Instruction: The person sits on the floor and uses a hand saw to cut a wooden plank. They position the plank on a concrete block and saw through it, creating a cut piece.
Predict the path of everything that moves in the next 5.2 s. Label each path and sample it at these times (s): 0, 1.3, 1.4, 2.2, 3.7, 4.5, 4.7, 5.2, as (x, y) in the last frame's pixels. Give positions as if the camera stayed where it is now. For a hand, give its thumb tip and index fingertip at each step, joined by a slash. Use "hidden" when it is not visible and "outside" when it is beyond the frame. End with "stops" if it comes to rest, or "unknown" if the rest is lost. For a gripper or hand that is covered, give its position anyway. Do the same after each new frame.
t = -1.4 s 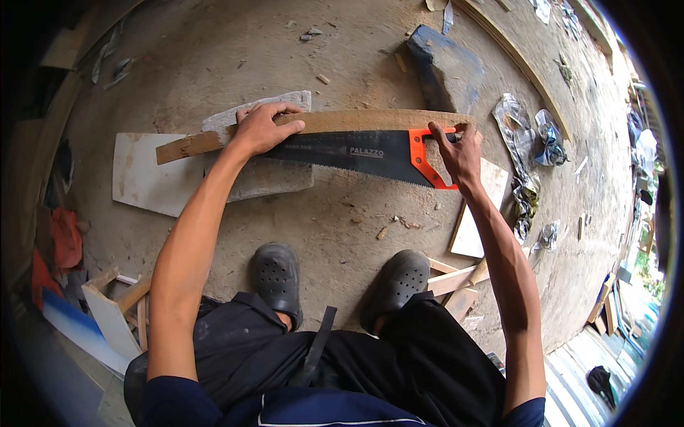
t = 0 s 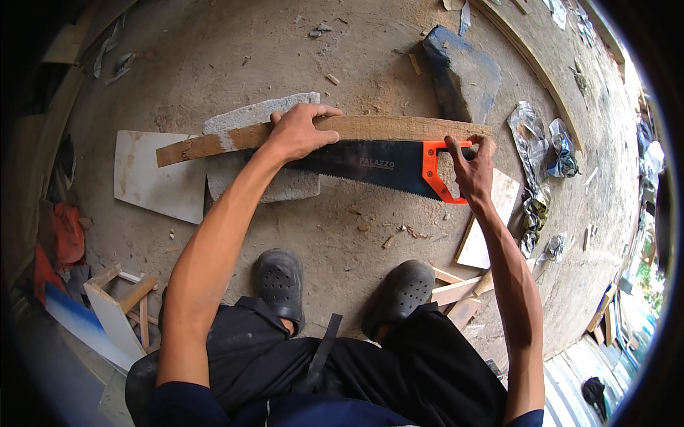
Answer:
hand saw with orange handle: (379, 165) (390, 173) (424, 191) (391, 128) (347, 182) (349, 151) (349, 150) (369, 141)
left hand: (336, 139)/(337, 116) (337, 135)/(337, 113) (335, 134)/(335, 112) (338, 135)/(325, 112) (337, 127)/(325, 111) stops
right hand: (449, 140)/(470, 142) (465, 150)/(479, 155) (507, 177)/(507, 191) (388, 195)/(394, 203) (339, 254)/(346, 256) (345, 216)/(352, 221) (344, 217)/(350, 220) (373, 215)/(379, 213)

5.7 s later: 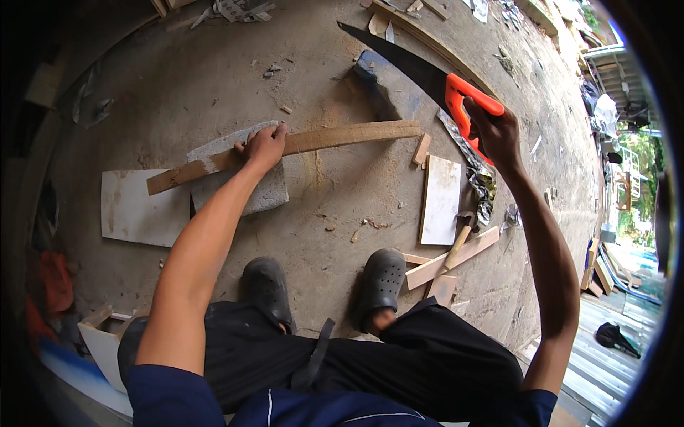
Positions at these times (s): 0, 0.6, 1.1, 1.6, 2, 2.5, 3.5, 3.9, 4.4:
hand saw with orange handle: (430, 82) (390, 127) (360, 165) (363, 168) (342, 170) (335, 168) (333, 170) (332, 170) (322, 171)
left hand: (288, 130)/(280, 133) (297, 196)/(296, 177) (291, 158)/(282, 134) (306, 184)/(297, 151) (286, 185)/(279, 154) (282, 150)/(275, 130) (312, 150)/(304, 131) stops
right hand: (466, 104)/(466, 112) (467, 117)/(455, 133) (417, 129)/(416, 147) (418, 134)/(419, 151) (396, 141)/(399, 155) (385, 137)/(388, 152) (384, 137)/(388, 153) (384, 137)/(388, 152) (379, 137)/(383, 153)

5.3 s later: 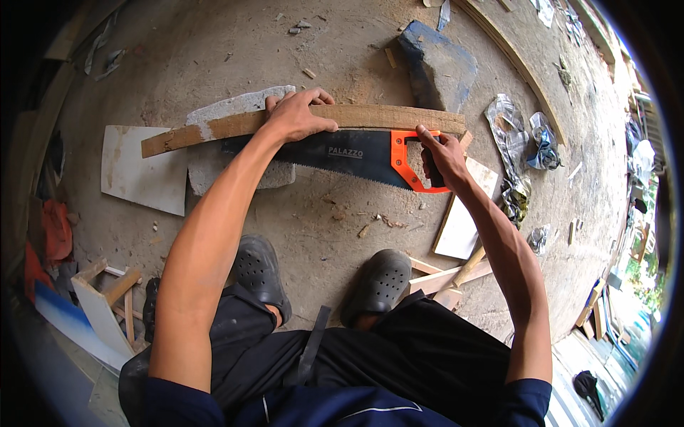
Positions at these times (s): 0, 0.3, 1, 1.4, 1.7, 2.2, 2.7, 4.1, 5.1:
hand saw with orange handle: (353, 153) (350, 152) (358, 154) (383, 189) (497, 205) (373, 119) (338, 122) (340, 150) (339, 135)
left hand: (333, 132)/(325, 105) (330, 132)/(323, 106) (334, 132)/(328, 106) (332, 131)/(327, 105) (335, 131)/(327, 104) (334, 129)/(317, 101) (336, 126)/(317, 104) (331, 121)/(315, 103) (336, 114)/(319, 101)
right hand: (419, 127)/(423, 147) (417, 126)/(422, 146) (420, 128)/(421, 147) (454, 157)/(458, 174) (586, 217)/(574, 219) (381, 174)/(386, 183) (342, 176)/(353, 187) (332, 211)/(338, 219) (340, 189)/(345, 202)

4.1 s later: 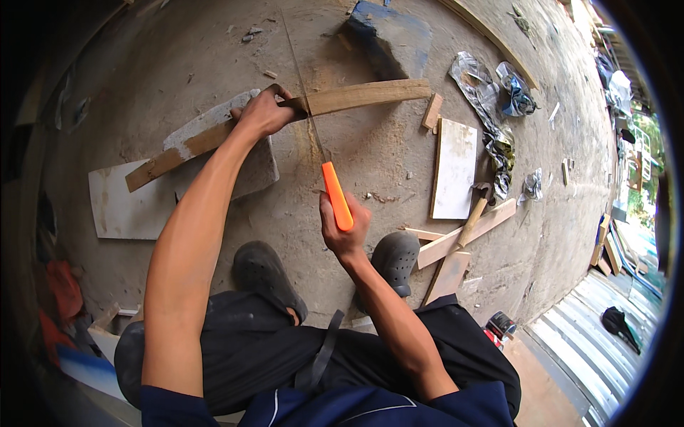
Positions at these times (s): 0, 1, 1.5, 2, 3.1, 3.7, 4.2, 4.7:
hand saw with orange handle: (315, 133) (310, 118) (316, 149) (469, 84) (459, 134) stops
long wooden plank: (281, 111) (277, 112) (278, 114) (285, 112) (282, 114) (285, 99) (295, 126) (298, 124)
worn blue block: (391, 42) (391, 42) (391, 42) (391, 42) (391, 42) (398, 45) (413, 93) (406, 98)
left hand: (303, 113)/(285, 100) (307, 105)/(288, 98) (300, 105)/(289, 98) (346, 104)/(315, 85) (303, 125)/(292, 100) (300, 113)/(288, 87) (325, 137)/(318, 108) (322, 118)/(300, 117)
right hand: (323, 197)/(330, 204) (325, 173)/(334, 186) (327, 212)/(336, 221) (456, 129)/(459, 140) (405, 156)/(425, 155) (389, 95)/(417, 94) (389, 144)/(423, 151) (405, 195)/(428, 180)

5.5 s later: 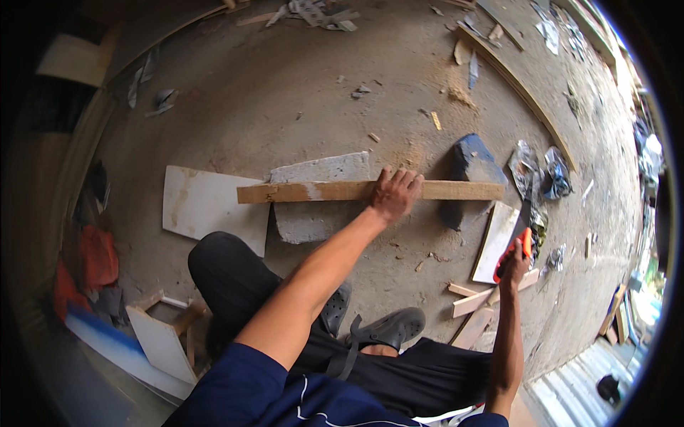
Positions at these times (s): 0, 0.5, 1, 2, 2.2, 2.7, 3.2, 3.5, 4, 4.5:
hand saw with orange handle: (524, 219) (549, 224) (451, 201) (445, 206) (445, 204) (449, 218) (444, 232) (442, 236) (457, 222) (440, 190)
long wooden plank: (369, 190) (381, 187) (393, 188) (387, 187) stops
left hand: (420, 194)/(419, 177) (419, 180)/(408, 180) (404, 187)/(392, 183) (394, 178)/(388, 181) (394, 179)/(388, 181) (394, 177)/(387, 182) (391, 172)/(385, 177) (395, 169)/(386, 176) (405, 169)/(391, 179) (402, 175)/(393, 180)
right hand: (519, 240)/(516, 252) (532, 259)/(523, 270) (425, 261)/(429, 265) (422, 255)/(424, 266) (422, 253)/(424, 259) (423, 268)/(423, 271) (424, 283)/(425, 286) (423, 288)/(425, 294) (438, 274)/(439, 276) (424, 242)/(424, 243)

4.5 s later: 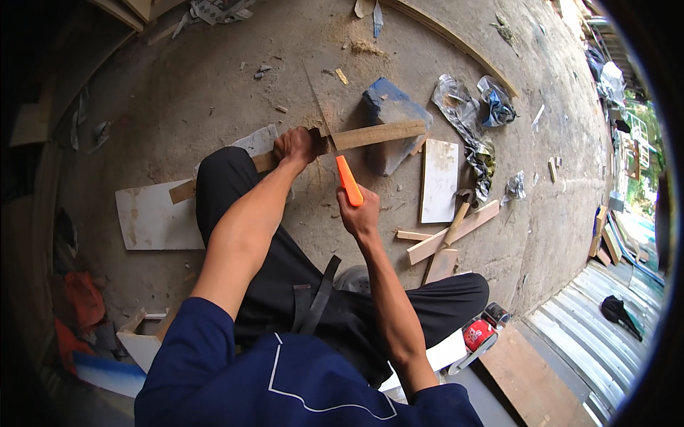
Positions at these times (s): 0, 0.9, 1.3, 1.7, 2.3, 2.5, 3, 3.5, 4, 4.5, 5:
hand saw with orange handle: (330, 139) (336, 177) (338, 187) (334, 185) (334, 189) (328, 161) (339, 195) (341, 184) (334, 142) (344, 183) (344, 174)
left hand: (313, 137)/(307, 144) (303, 138)/(301, 143) (300, 132)/(294, 138) (300, 129)/(290, 134) (296, 128)/(286, 133) (299, 131)/(291, 135) (296, 131)/(289, 138) (303, 137)/(301, 145) (308, 136)/(305, 144) stops
right hand: (340, 194)/(342, 195) (341, 229)/(344, 229) (342, 241)/(346, 239) (342, 243)/(344, 242) (342, 252)/(346, 248) (331, 225)/(336, 219) (347, 250)/(350, 249) (349, 241)/(351, 241) (342, 202)/(347, 206) (353, 242)/(355, 242) (354, 227)/(359, 232)

